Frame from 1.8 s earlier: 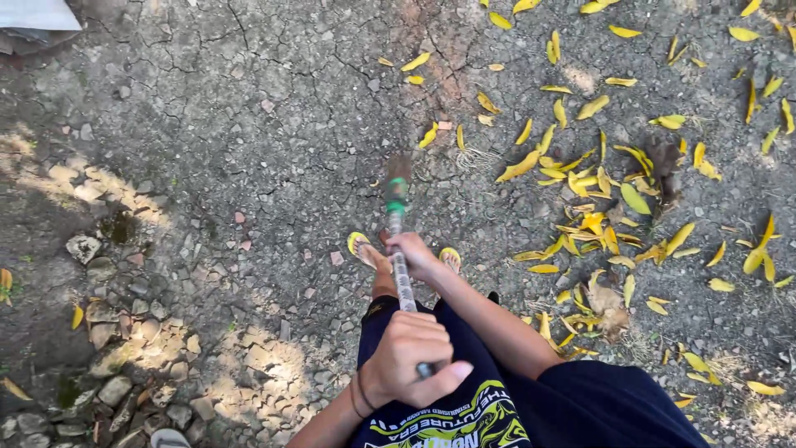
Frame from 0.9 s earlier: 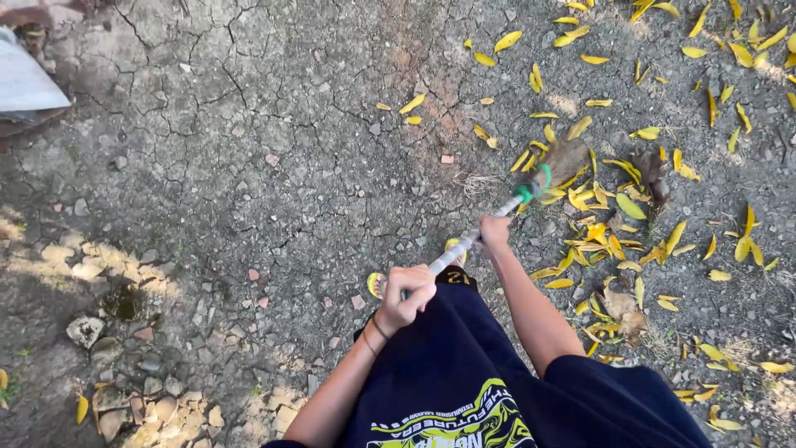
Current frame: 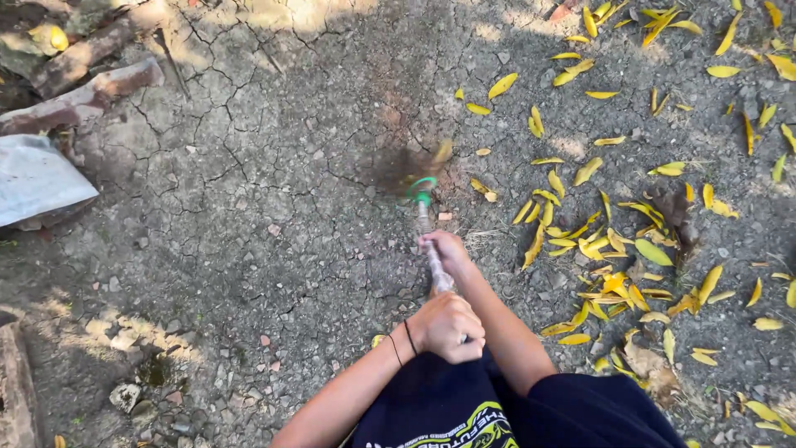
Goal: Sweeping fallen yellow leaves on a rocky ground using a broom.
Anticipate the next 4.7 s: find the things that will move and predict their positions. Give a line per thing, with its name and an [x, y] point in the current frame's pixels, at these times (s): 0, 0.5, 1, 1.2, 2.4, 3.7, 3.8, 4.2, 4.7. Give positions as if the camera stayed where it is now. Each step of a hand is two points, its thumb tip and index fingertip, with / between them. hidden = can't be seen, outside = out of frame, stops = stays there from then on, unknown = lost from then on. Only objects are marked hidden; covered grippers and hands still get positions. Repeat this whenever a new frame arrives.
broom with green collar and pale handle: [425, 228] [508, 219] [432, 236] [475, 224] [630, 264] [649, 137] [624, 102] [503, 63] [578, 62]
left hand: [476, 344]/[462, 342] [481, 342]/[452, 340] [528, 332]/[498, 335] [525, 343]/[496, 336] [620, 321]/[598, 320] [572, 125]/[565, 140] [582, 107]/[561, 118] [663, 62]/[622, 74] [656, 57]/[630, 59]
right hand: [425, 233]/[424, 234] [481, 226]/[482, 229] [419, 239]/[419, 248] [462, 227]/[458, 230] [583, 266]/[579, 271] [597, 161]/[596, 170] [574, 136]/[572, 141] [469, 110]/[470, 116] [546, 102]/[543, 108]

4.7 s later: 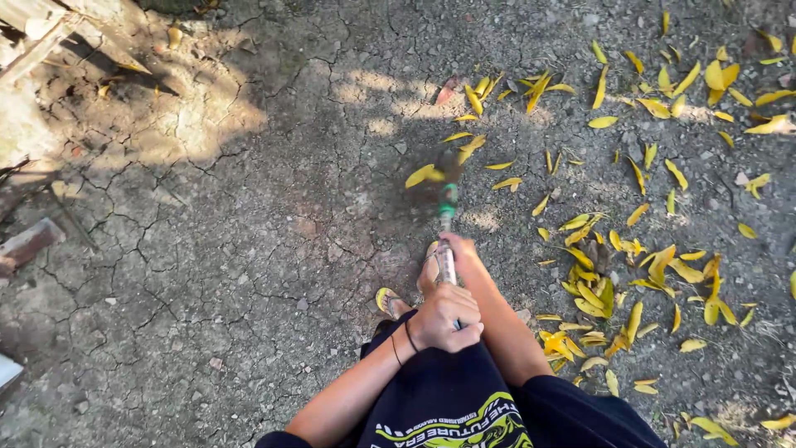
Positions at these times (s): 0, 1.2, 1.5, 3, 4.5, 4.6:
broom with green collar and pale handle: [445, 236] [471, 211] [505, 187] [604, 81] [524, 50] [489, 67]
left hand: [478, 327]/[457, 327] [451, 254]/[428, 250] [423, 236]/[409, 239] [586, 76]/[553, 82] [605, 45]/[564, 32] [613, 75]/[574, 64]
right hand: [441, 232]/[441, 237] [459, 215]/[459, 217] [488, 198]/[487, 203] [545, 119]/[548, 129] [477, 94]/[473, 101] [449, 98]/[446, 104]

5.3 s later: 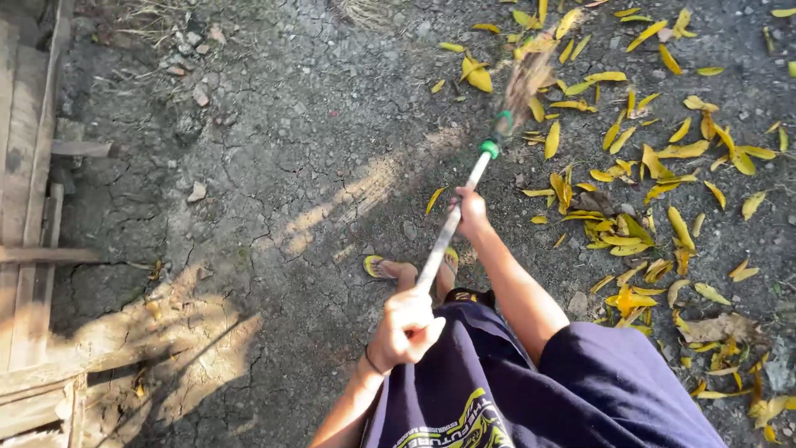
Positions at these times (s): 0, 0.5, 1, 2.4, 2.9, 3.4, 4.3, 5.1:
broom with green collar and pale handle: [470, 187] [391, 275] [497, 198] [426, 91] [420, 71] outside outside outside
left hand: [440, 322]/[413, 334] [474, 343]/[441, 360] [474, 305]/[445, 320] [486, 84]/[465, 91] [503, 49]/[483, 68] outside outside outside
right hand: [455, 189]/[455, 193] [379, 279]/[384, 282] [470, 208]/[470, 212] [419, 141]/[419, 146] [417, 107]/[418, 113] [540, 41]/[538, 51] [517, 32]/[518, 41] outside

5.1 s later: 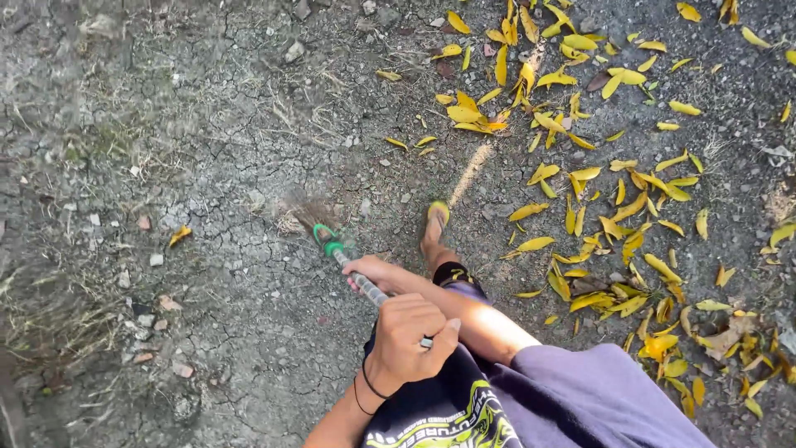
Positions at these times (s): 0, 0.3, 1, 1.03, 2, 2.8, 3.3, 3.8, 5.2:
broom with green collar and pale handle: [348, 266] [406, 186] [439, 70] [430, 69] outside outside outside outside outside
left hand: [456, 319]/[430, 337] [470, 227]/[446, 235] [481, 92]/[450, 96] [488, 85]/[455, 88] outside outside outside outside outside
right hand: [344, 269]/[348, 273] [393, 202]/[395, 206] [408, 120]/[410, 122] [398, 119]/[400, 123] [470, 17]/[468, 22] outside outside outside outside

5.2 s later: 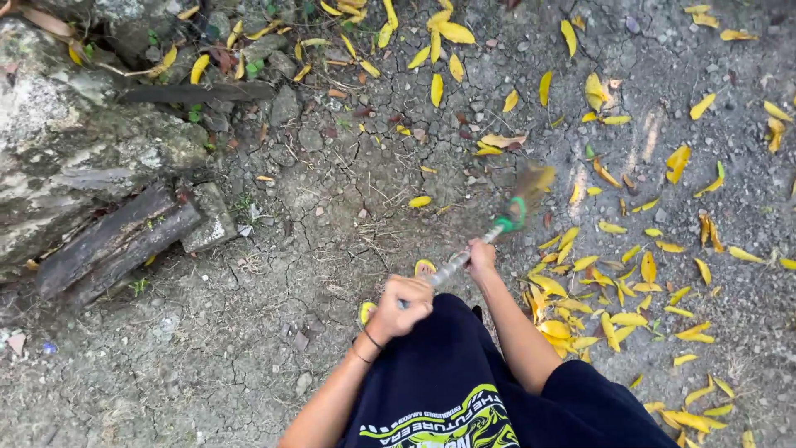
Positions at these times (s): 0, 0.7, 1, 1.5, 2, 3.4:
broom with green collar and pale handle: [483, 243] [403, 212] [414, 182] [352, 209] [329, 186] [453, 205]
left hand: [428, 312]/[409, 312] [399, 322]/[375, 316] [353, 305]/[328, 296] [325, 277]/[304, 276] [307, 305]/[284, 296] [377, 255]/[353, 246]
right hand: [470, 241]/[467, 243] [411, 223]/[409, 226] [427, 195]/[428, 201] [372, 221]/[371, 224] [351, 195]/[349, 201] [449, 213]/[447, 216]

